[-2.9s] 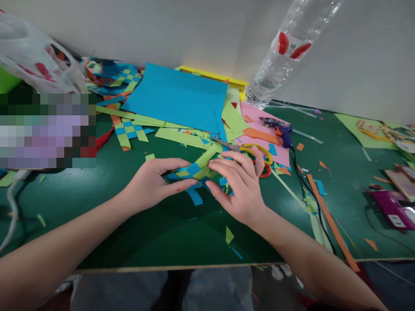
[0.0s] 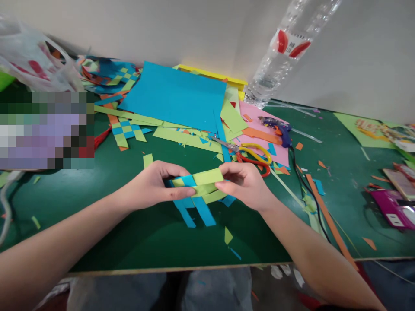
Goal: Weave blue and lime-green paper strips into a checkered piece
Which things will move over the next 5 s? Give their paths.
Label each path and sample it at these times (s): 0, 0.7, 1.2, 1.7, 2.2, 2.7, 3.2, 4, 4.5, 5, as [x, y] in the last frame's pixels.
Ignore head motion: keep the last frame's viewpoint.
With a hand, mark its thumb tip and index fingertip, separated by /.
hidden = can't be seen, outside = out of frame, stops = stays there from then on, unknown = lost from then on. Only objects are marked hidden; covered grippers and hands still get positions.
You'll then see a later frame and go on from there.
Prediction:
blue and lime-green woven paper piece: [195, 187] [196, 193] [195, 193] [196, 196] [196, 193] [193, 171] [188, 166] [200, 155] [192, 168] [191, 168]
left hand: [196, 193]/[193, 193] [197, 198]/[193, 197] [197, 196]/[194, 195] [198, 199]/[197, 197] [198, 195]/[197, 193] [193, 176]/[188, 174] [183, 169]/[187, 169] [180, 162]/[177, 131] [194, 176]/[192, 166] [194, 173]/[191, 162]
right hand: [213, 186]/[211, 183] [203, 205]/[209, 197] [203, 206]/[205, 194] [204, 203]/[205, 198] [203, 202]/[205, 194] [216, 171]/[215, 150] [211, 184]/[207, 191] [212, 169]/[207, 170] [207, 176]/[202, 182] [206, 177]/[203, 187]

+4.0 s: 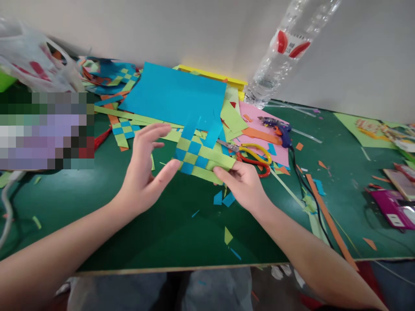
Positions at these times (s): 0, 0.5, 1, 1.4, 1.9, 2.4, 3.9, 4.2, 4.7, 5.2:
blue and lime-green woven paper piece: [200, 155] [192, 168] [191, 168] [189, 170] [190, 172] [191, 176] [193, 179] stops
left hand: [180, 162]/[177, 131] [194, 176]/[192, 166] [194, 173]/[191, 162] [195, 176]/[190, 159] [195, 179]/[191, 159] [197, 184]/[192, 163] [199, 189]/[192, 171] [198, 193]/[192, 173] [199, 191]/[192, 174] [198, 192]/[191, 176]
right hand: [212, 170]/[207, 171] [207, 177]/[202, 182] [206, 177]/[203, 187] [208, 182]/[205, 192] [202, 184]/[197, 183] [196, 194]/[204, 192] [198, 198]/[202, 188] [198, 199]/[202, 189] [198, 203]/[203, 192] [198, 205]/[201, 194]

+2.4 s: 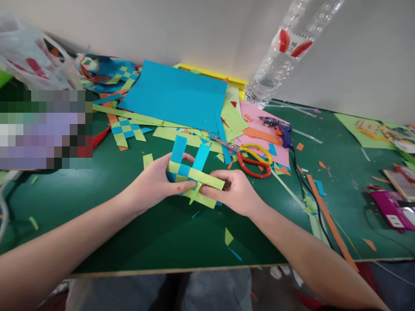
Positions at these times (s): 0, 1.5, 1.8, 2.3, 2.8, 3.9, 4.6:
left hand: [198, 184]/[193, 163] [200, 190]/[192, 171] [198, 194]/[193, 173] [199, 191]/[193, 175] [199, 193]/[191, 177] [201, 191]/[189, 181] [193, 174]/[195, 170]
right hand: [197, 195]/[205, 193] [199, 199]/[203, 188] [199, 200]/[203, 189] [199, 204]/[204, 193] [199, 206]/[201, 195] [197, 208]/[202, 195] [198, 193]/[203, 187]

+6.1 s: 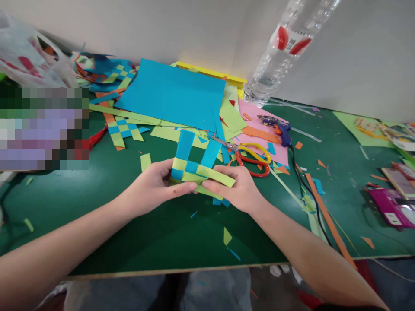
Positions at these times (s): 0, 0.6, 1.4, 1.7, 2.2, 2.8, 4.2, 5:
left hand: [200, 185]/[199, 174] [197, 174]/[196, 169] [195, 181]/[195, 179] [195, 181]/[195, 181] [195, 181]/[194, 181] [196, 177]/[197, 176] [197, 181]/[199, 181] [197, 182]/[200, 179]
right hand: [200, 188]/[204, 187] [202, 183]/[201, 177] [201, 186]/[207, 188] [202, 186]/[207, 187] [202, 185]/[205, 186] [200, 188]/[204, 185] [203, 184]/[204, 181] [204, 182]/[203, 180]

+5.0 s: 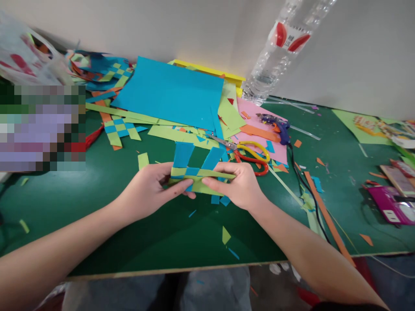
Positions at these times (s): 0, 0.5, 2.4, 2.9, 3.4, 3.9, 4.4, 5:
blue and lime-green woven paper piece: [196, 173] [192, 167] [193, 174] [192, 174] [194, 177] [189, 183] [173, 161] [166, 150]
left hand: [195, 181]/[198, 178] [197, 175]/[197, 169] [194, 183]/[193, 180] [194, 182]/[191, 180] [196, 184]/[193, 184] [195, 181]/[188, 184] [175, 150]/[170, 153] [170, 147]/[167, 142]
right hand: [202, 181]/[201, 179] [207, 170]/[204, 176] [202, 180]/[205, 184] [200, 183]/[202, 183] [200, 185]/[203, 186] [197, 197]/[206, 195] [243, 151]/[239, 142] [249, 160]/[247, 145]

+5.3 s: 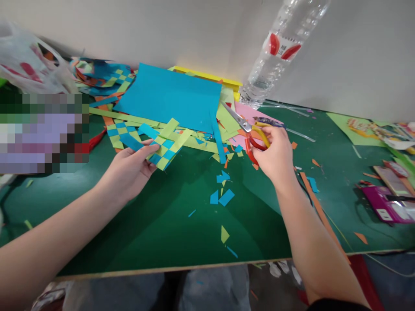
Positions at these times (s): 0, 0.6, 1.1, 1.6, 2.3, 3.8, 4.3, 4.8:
blue and lime-green woven paper piece: [160, 145] [165, 148] [159, 144] [170, 151] stops
scissors with red and yellow handles: [248, 129] [213, 156] [215, 154] [210, 155] [211, 154] [207, 156] stops
left hand: [162, 144]/[157, 144] [167, 151]/[162, 138] [162, 146]/[154, 135] [173, 153]/[169, 148] [173, 153]/[166, 145] [172, 155]/[156, 149] [175, 156]/[164, 149] [174, 156]/[165, 152]
right hand: [251, 146]/[258, 131] [214, 170]/[220, 154] [217, 167]/[223, 151] [214, 170]/[220, 152] [213, 167]/[217, 154] [213, 171]/[217, 147] [210, 173]/[216, 150] [208, 174]/[215, 154]

